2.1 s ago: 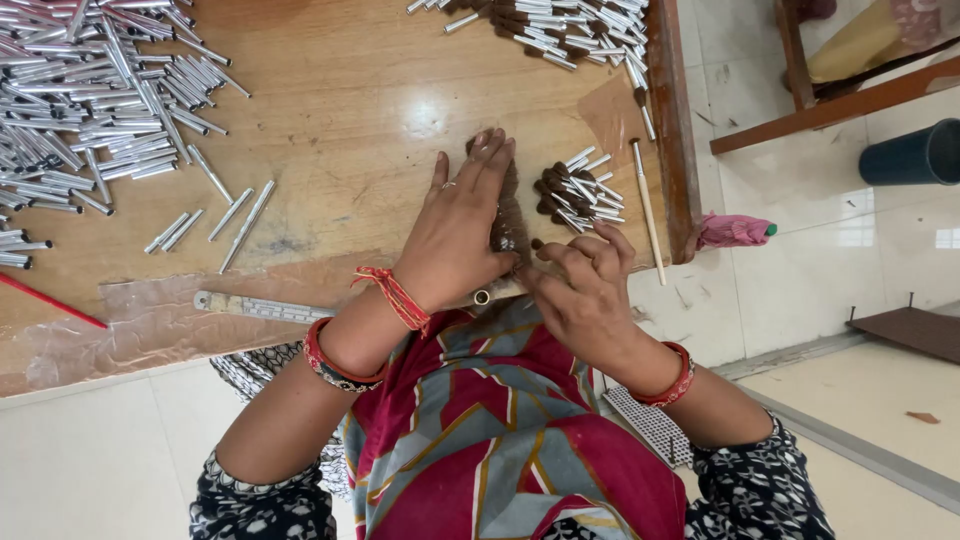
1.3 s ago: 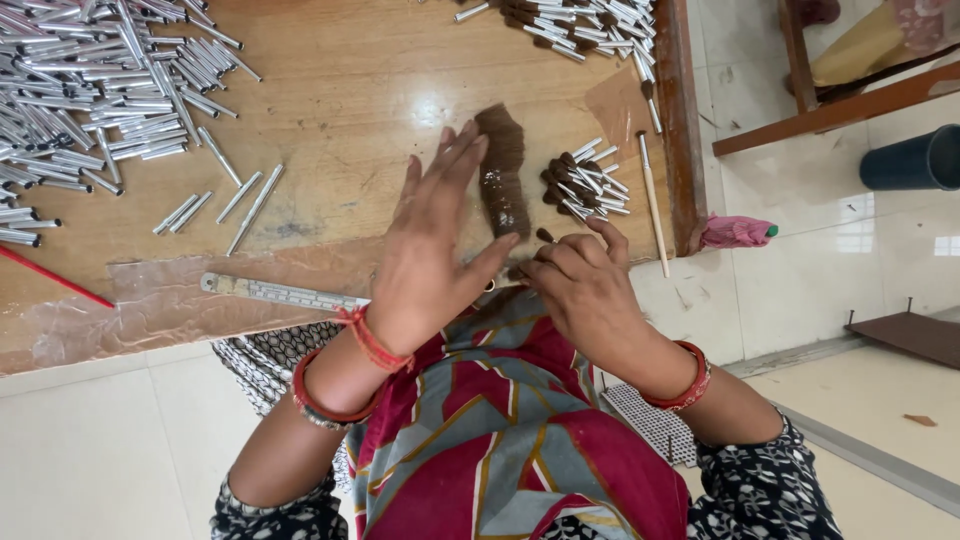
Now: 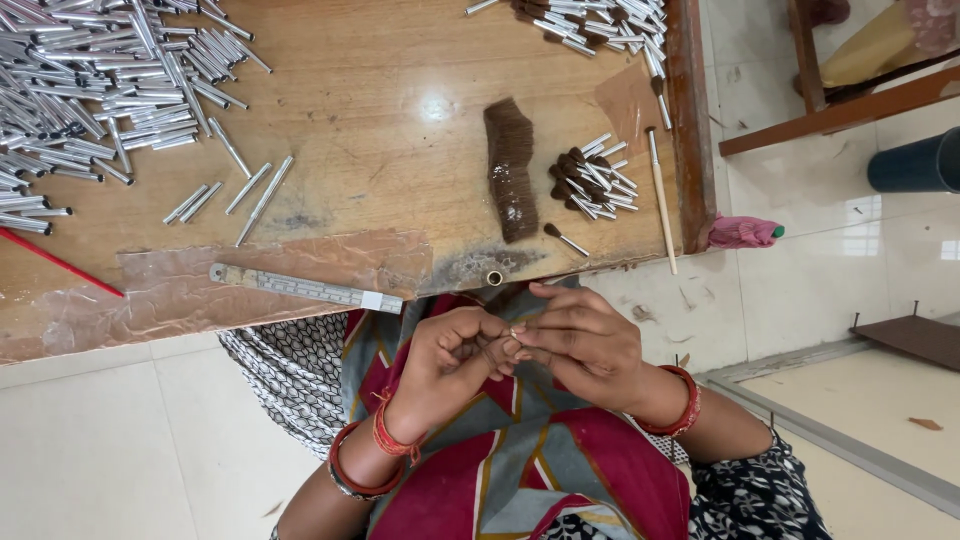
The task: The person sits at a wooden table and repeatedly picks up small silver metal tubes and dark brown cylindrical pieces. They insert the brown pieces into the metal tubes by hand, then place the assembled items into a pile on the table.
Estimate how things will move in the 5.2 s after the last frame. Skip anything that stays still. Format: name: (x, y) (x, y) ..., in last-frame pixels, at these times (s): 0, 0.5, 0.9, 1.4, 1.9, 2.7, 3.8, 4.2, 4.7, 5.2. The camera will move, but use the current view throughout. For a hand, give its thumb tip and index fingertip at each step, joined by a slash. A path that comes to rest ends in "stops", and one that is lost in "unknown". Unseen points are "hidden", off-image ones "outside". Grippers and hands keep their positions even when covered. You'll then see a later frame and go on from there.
brown bristle tuft: (510, 332) (516, 294) (511, 290) hidden hidden (507, 293) (501, 282) (504, 284) (515, 336) (521, 327)
left hand: (511, 343)/(514, 339) (495, 299)/(487, 277) (499, 301)/(505, 278) (491, 306)/(483, 256) (495, 313)/(480, 257) (505, 311)/(487, 281) (492, 298)/(489, 278) (500, 304)/(483, 278) (506, 342)/(521, 339) (502, 337)/(506, 339)
right hand: (526, 354)/(520, 333) (540, 301)/(531, 289) (529, 298)/(522, 281) (516, 321)/(509, 285) (514, 301)/(507, 273) (519, 304)/(502, 273) (509, 297)/(496, 267) (512, 285)/(507, 270) (537, 340)/(528, 329) (555, 327)/(544, 317)

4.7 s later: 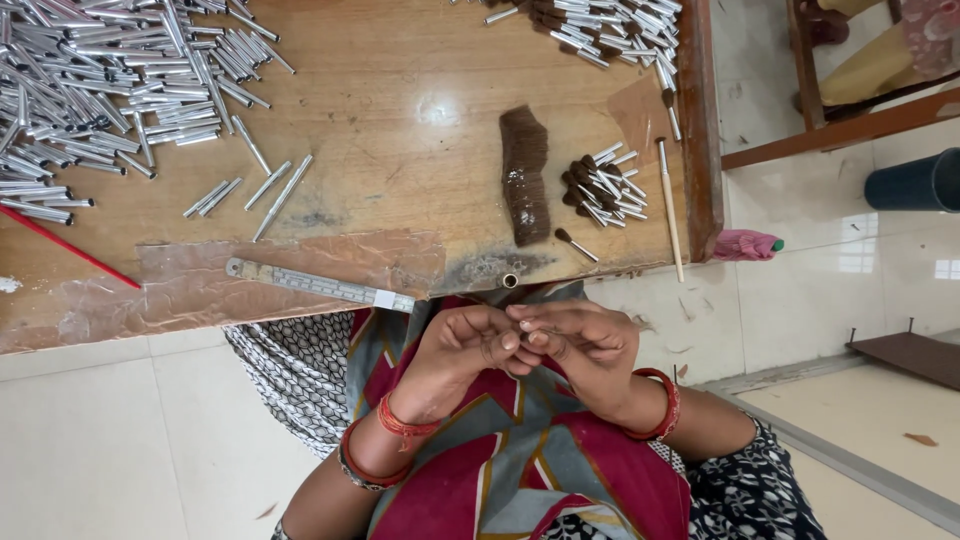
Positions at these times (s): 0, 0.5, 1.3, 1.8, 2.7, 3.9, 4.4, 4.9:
silver metal tube: hidden hidden hidden hidden hidden (511, 346) (503, 319) (509, 327)
left hand: (511, 336)/(525, 334) (506, 332)/(510, 334) (505, 345)/(510, 351) (202, 180)/(198, 174) (233, 158)/(234, 153) (494, 326)/(491, 326) (482, 314)/(475, 309) (485, 323)/(478, 314)
right hand: (541, 335)/(533, 324) (560, 321)/(549, 312) (526, 354)/(512, 335) (548, 333)/(540, 318) (544, 333)/(532, 323) (526, 350)/(526, 337) (521, 336)/(513, 312) (513, 352)/(511, 302)

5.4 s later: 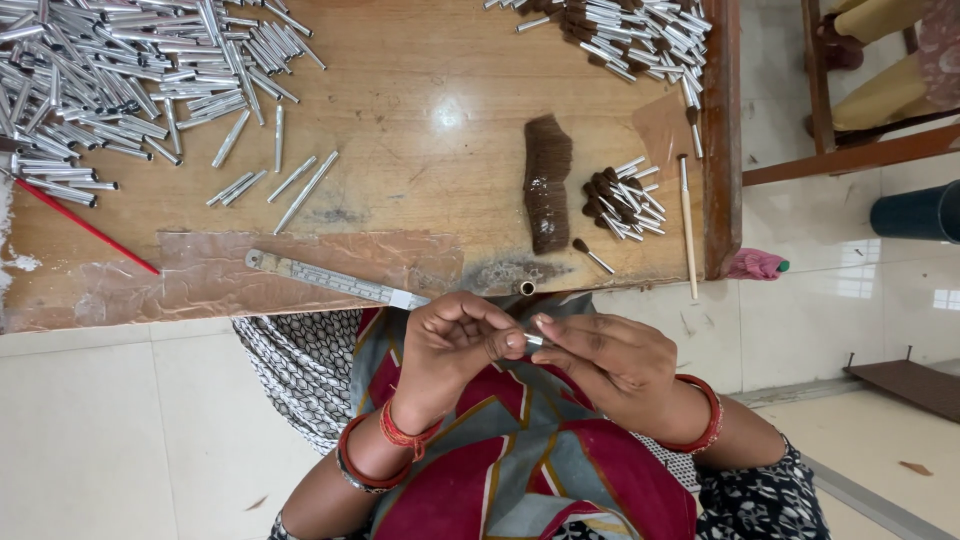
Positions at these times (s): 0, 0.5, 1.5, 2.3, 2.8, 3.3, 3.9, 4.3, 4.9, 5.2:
thin wooden stick: (689, 226) (689, 226) (689, 226) (533, 305) (530, 307) (671, 205) (684, 222) stops
brown bristle tuft: (546, 342) (541, 333) (520, 305) hidden hidden hidden hidden hidden hidden (501, 324)
silver metal tube: (533, 339) (522, 332) (495, 299) (491, 285) (502, 294) (509, 278) (534, 300) (540, 306) (540, 309) (513, 319)
left hand: (509, 336)/(501, 324) (504, 335)/(494, 324) (496, 306)/(496, 291) (490, 289)/(487, 277) (499, 303)/(487, 291) (509, 296)/(505, 276) (533, 309)/(527, 299) (531, 319)/(534, 306) (532, 323)/(534, 310) (508, 339)/(487, 320)
right hand: (544, 360)/(542, 324) (538, 367)/(553, 325) (642, 245)/(662, 213) (571, 324)/(541, 300) (564, 327)/(537, 303) (673, 224)/(678, 205) (543, 307)/(548, 294) (546, 308)/(551, 302) (548, 315)/(550, 307) (520, 332)/(522, 318)

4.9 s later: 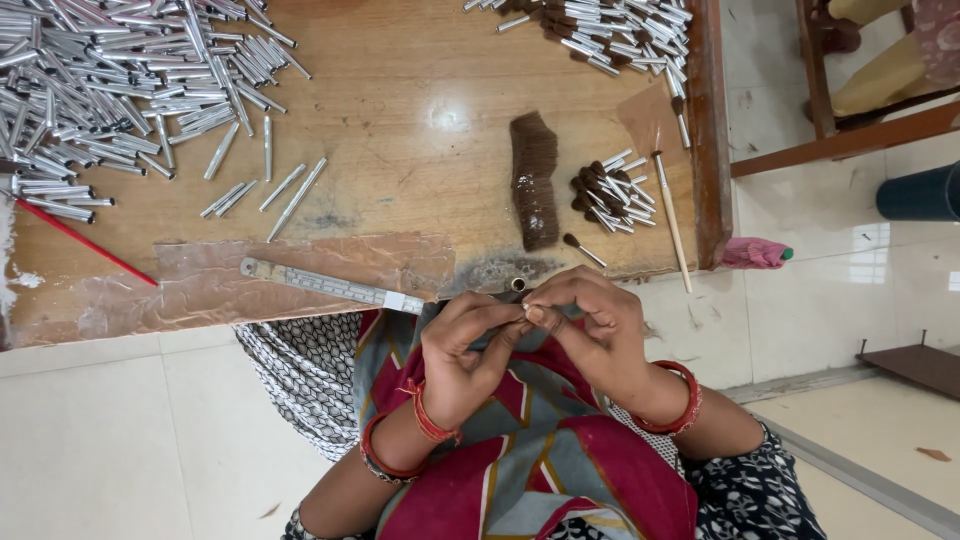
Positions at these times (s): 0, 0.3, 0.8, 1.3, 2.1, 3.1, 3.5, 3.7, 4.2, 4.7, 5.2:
brown bristle tuft: hidden (488, 325) (428, 313) (415, 307) (454, 330) hidden hidden hidden hidden hidden hidden
silver metal tube: (526, 309) (500, 320) (446, 316) (430, 313) (463, 339) (479, 340) (487, 344) (493, 342) (618, 223) hidden hidden
left hand: (520, 323)/(520, 310) (497, 340)/(474, 322) (392, 322)/(378, 306) (385, 320)/(374, 295) (458, 343)/(450, 326) (488, 356)/(477, 352) (491, 359)/(484, 352) (498, 360)/(491, 348) (536, 211)/(550, 123) (539, 235)/(559, 151) (542, 251)/(558, 134)
right hand: (534, 315)/(536, 306) (507, 332)/(508, 318) (462, 327)/(447, 310) (446, 326)/(430, 308) (465, 346)/(477, 340) (485, 332)/(489, 330) (491, 334)/(497, 334) (502, 338)/(505, 336) (626, 242)/(611, 216) (591, 276)/(557, 254) (563, 273)/(557, 264)

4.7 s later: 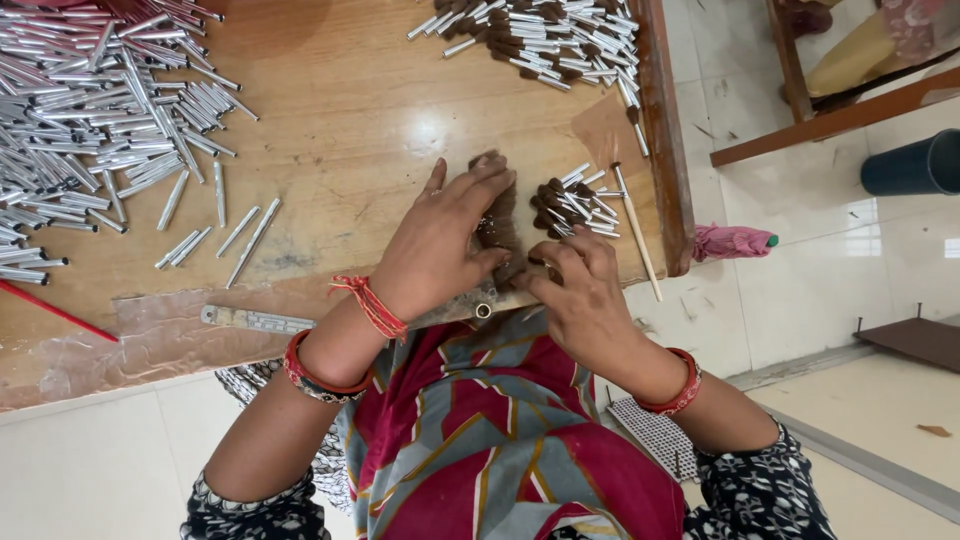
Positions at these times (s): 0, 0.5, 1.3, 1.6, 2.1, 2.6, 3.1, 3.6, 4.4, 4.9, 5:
brown bristle tuft: hidden (512, 281) (507, 295) (508, 312) (500, 342) (502, 356) (501, 308) (494, 311) (492, 299) (489, 306) (486, 303)
left hand: (500, 260)/(508, 177) (506, 275)/(507, 160) (475, 275)/(435, 195) (438, 321)/(427, 298) (494, 354)/(496, 344) (498, 362)/(503, 360) (483, 318)/(482, 297) (482, 323)/(484, 302) (486, 329)/(459, 272) (492, 327)/(471, 296) (492, 325)/(471, 296)
right hand: (558, 295)/(521, 277) (530, 295)/(521, 287) (535, 308)/(515, 290) (532, 321)/(518, 298) (523, 359)/(511, 345) (521, 369)/(510, 356) (517, 311)/(511, 302) (503, 329)/(497, 297) (497, 311)/(489, 287) (502, 316)/(485, 288) (502, 318)/(485, 290)

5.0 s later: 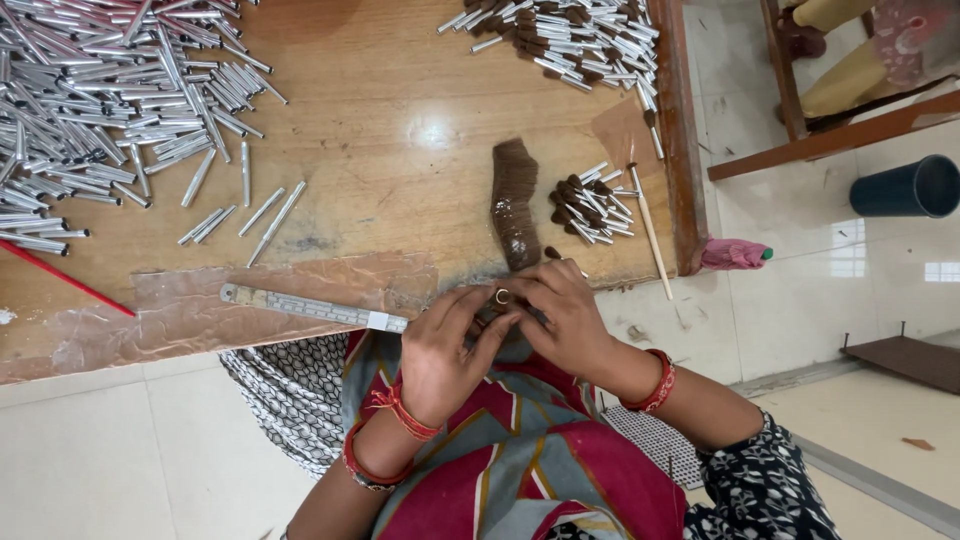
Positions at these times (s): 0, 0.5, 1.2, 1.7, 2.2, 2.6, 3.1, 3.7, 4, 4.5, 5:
brown bristle tuft: (502, 297) (502, 295) (504, 296) (516, 342) (520, 348) (515, 357) (501, 356) (526, 345) (528, 345) (524, 345) (499, 335)
silver metal tube: hidden hidden hidden hidden hidden hidden hidden hidden hidden (173, 129) (474, 335)
left hand: (510, 318)/(490, 288) (496, 307)/(488, 289) (498, 308)/(489, 289) (505, 346)/(518, 349) (501, 350)/(507, 352) (497, 354)/(499, 353) (493, 360)/(500, 363) (187, 145)/(186, 146) (201, 145)/(197, 143) (188, 141)/(163, 105) (458, 328)/(453, 311)
right hand: (516, 313)/(501, 284) (519, 307)/(504, 279) (507, 298)/(501, 283) (535, 345)/(526, 335) (544, 346)/(535, 337) (519, 372)/(506, 337) (521, 364)/(504, 350) (554, 347)/(542, 333) (555, 347)/(543, 331) (549, 344)/(539, 331) (535, 344)/(529, 334)

